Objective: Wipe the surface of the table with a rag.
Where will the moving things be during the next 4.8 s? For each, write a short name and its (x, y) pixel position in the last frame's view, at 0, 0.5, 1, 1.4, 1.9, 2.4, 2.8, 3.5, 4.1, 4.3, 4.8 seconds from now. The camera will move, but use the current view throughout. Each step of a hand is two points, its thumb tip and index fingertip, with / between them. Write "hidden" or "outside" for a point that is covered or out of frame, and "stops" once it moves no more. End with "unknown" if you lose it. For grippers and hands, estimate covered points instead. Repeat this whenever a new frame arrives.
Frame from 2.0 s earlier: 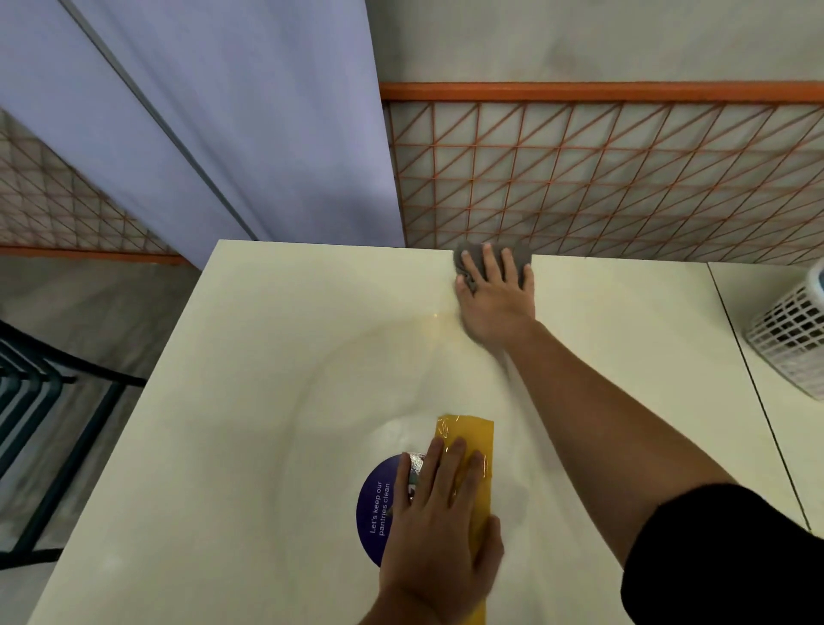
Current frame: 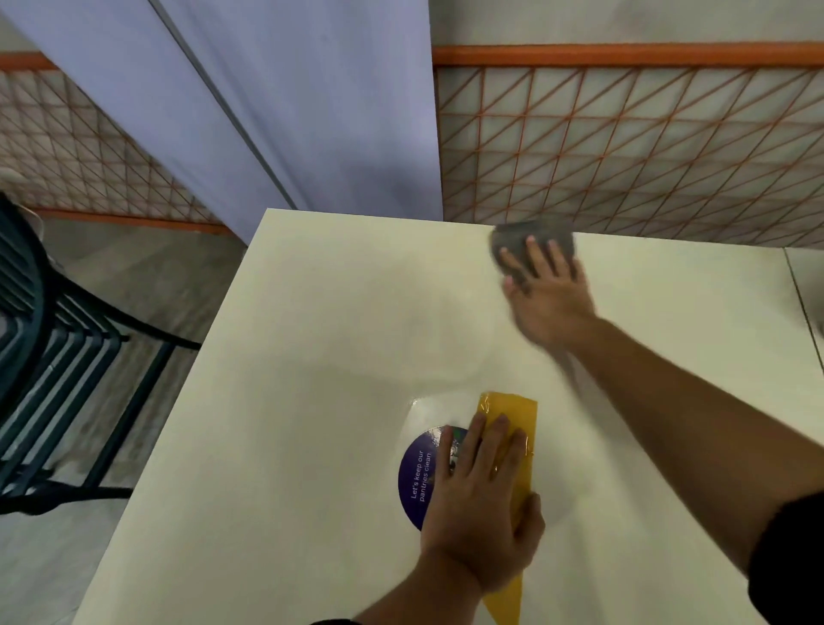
gray folded rag: (532, 254) (308, 561) (514, 247) (576, 353) (578, 264) (694, 405) (699, 277) (658, 343) (660, 383) (648, 530) outside
right hand: (507, 275)/(505, 245) (345, 586)/(305, 586) (505, 270)/(494, 243) (555, 394)/(547, 348) (547, 297)/(546, 262) (679, 444)/(668, 395) (656, 297)/(661, 264) (647, 363)/(631, 323) (621, 419)/(611, 373) (616, 603)/(602, 532) outside

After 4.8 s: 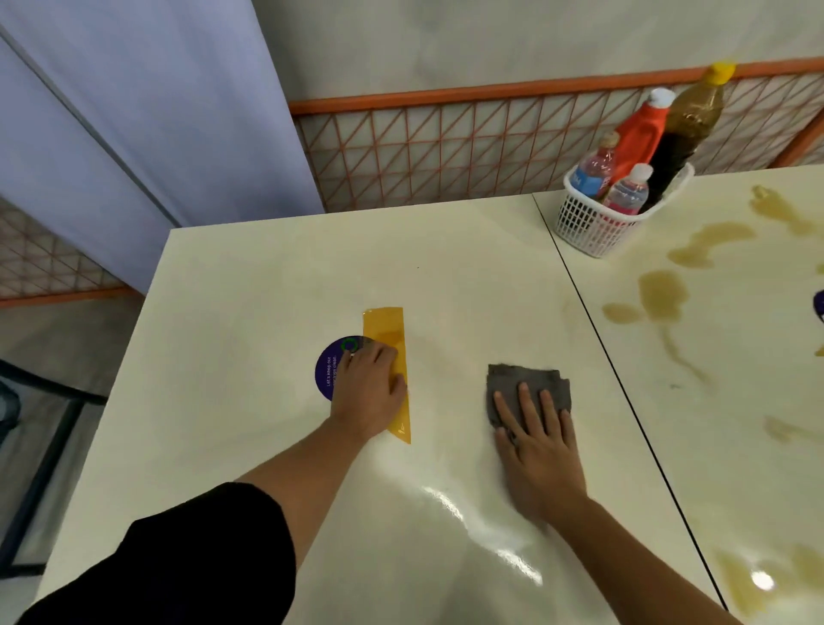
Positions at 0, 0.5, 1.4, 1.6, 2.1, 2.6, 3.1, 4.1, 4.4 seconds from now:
gray folded rag: (528, 399) (479, 597) outside outside outside outside (767, 510) (772, 581) outside
left hand: (397, 379)/(392, 364) (333, 594)/(339, 543) outside outside outside outside outside outside outside
right hand: (506, 430)/(503, 392) outside/(470, 594) outside outside outside outside (756, 548)/(722, 497) outside/(733, 594) outside

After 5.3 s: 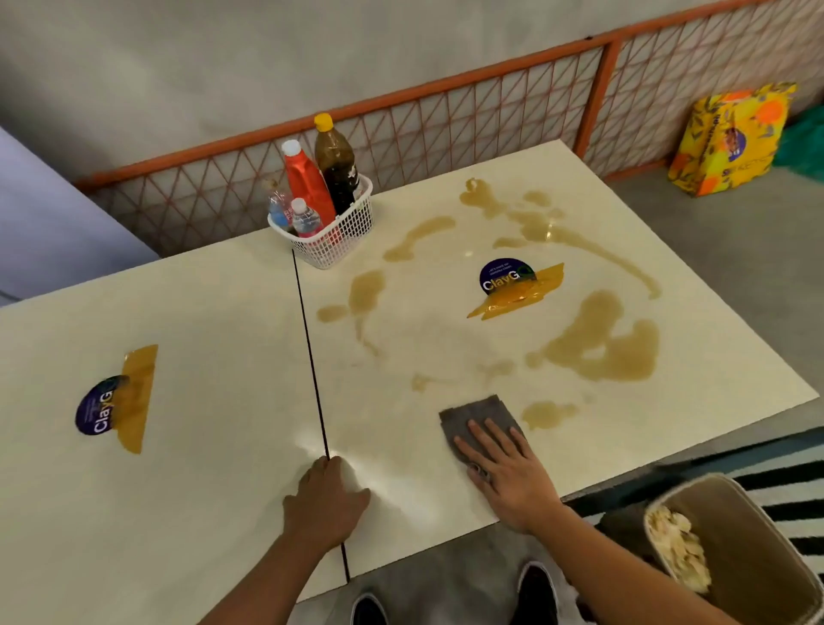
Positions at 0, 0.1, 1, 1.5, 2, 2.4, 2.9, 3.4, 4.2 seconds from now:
gray folded rag: (482, 432) (545, 410) (639, 356) (685, 305) (494, 424) (596, 366) (392, 460) (368, 388) (339, 433)
left hand: (373, 487)/(345, 463) (399, 483)/(360, 459) (468, 502)/(397, 448) (464, 498)/(393, 443) (464, 502)/(394, 444) (448, 496)/(394, 444) (328, 474)/(329, 448) (302, 453)/(298, 428) (282, 438)/(281, 417)
right hand: (483, 470)/(472, 437) (538, 442)/(525, 409) (648, 374)/(628, 349) (649, 318)/(656, 298) (489, 468)/(473, 441) (577, 389)/(569, 360) (389, 512)/(373, 486) (362, 414)/(348, 396) (339, 463)/(327, 437)

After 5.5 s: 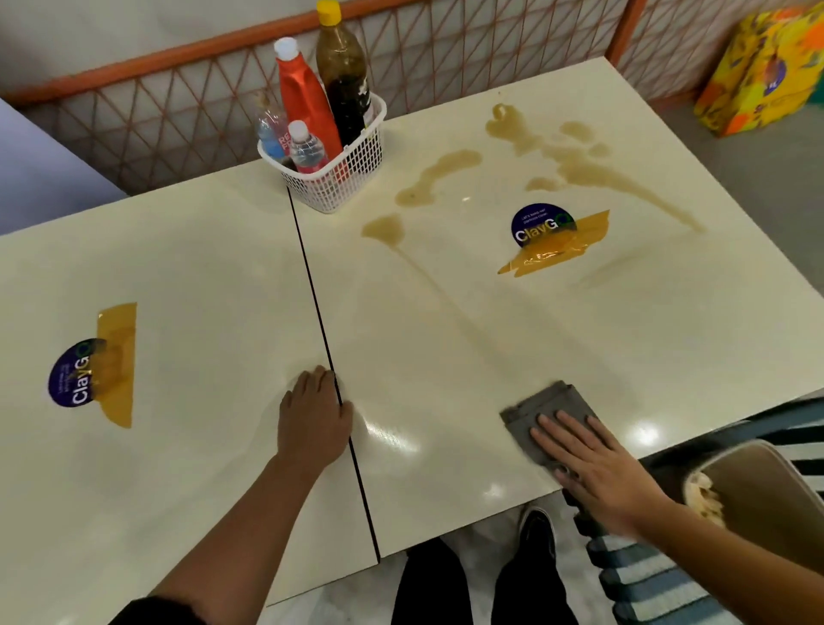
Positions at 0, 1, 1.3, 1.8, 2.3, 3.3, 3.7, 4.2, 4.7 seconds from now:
gray folded rag: (551, 425) (595, 418) (793, 379) (622, 401) (821, 301) (481, 366) (429, 336) (382, 222) (424, 196)
left hand: (341, 405)/(328, 379) (415, 432)/(407, 401) (459, 423)/(447, 391) (516, 399)/(502, 365) (493, 395)/(474, 361) (331, 345)/(323, 332) (322, 309)/(311, 294) (321, 310)/(314, 286) (320, 307)/(313, 285)
right hand: (556, 470)/(540, 429) (593, 457)/(580, 415) (750, 400)/(761, 364) (622, 441)/(599, 405) (777, 303)/(785, 280) (484, 395)/(468, 364) (420, 373)/(413, 340) (378, 247)/(371, 230) (399, 232)/(407, 212)

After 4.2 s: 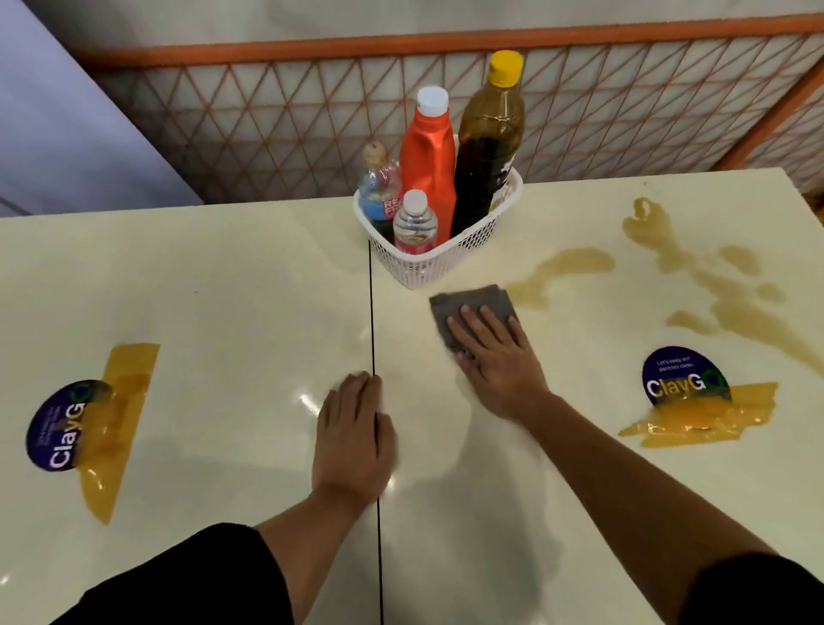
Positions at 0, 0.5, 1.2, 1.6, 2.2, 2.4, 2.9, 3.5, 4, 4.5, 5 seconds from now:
gray folded rag: (475, 320) (536, 301) (582, 299) (492, 420) (551, 191) (544, 217) (467, 467) outside outside outside (802, 610)
left hand: (377, 419)/(374, 383) (377, 418)/(373, 382) (376, 413)/(373, 380) (375, 414)/(371, 380) (375, 415)/(372, 380) (376, 413)/(371, 379) (372, 416)/(367, 384) (387, 433)/(382, 399) (543, 598)/(543, 567) outside/(605, 596) (693, 505)/(694, 482)
right hand: (465, 354)/(457, 323) (493, 338)/(505, 309) (555, 316)/(564, 287) (486, 470)/(472, 425) (520, 204)/(529, 184) (524, 235)/(525, 211) (451, 523)/(442, 472) outside outside outside outside/(756, 601)

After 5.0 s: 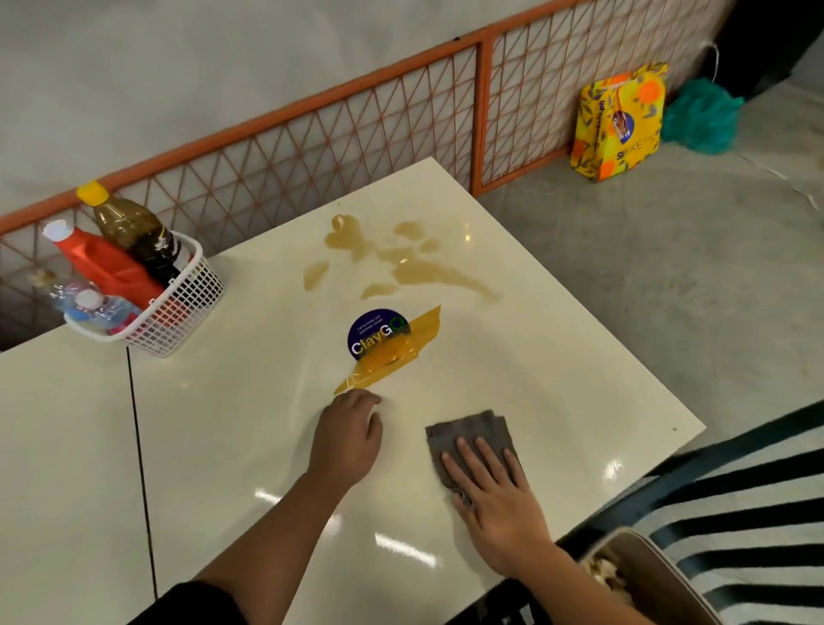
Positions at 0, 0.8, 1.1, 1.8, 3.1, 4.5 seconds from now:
gray folded rag: (472, 454) (460, 282) (448, 238) (484, 244) (380, 195) (404, 223)
left hand: (373, 417)/(377, 401) (389, 348)/(388, 329) (390, 349)/(389, 330) (390, 349)/(391, 329) (398, 359)/(398, 333) (393, 353)/(393, 328)
right hand: (458, 495)/(452, 463) (442, 304)/(443, 281) (437, 250)/(437, 232) (466, 260)/(469, 243) (358, 211)/(361, 196) (398, 244)/(395, 228)

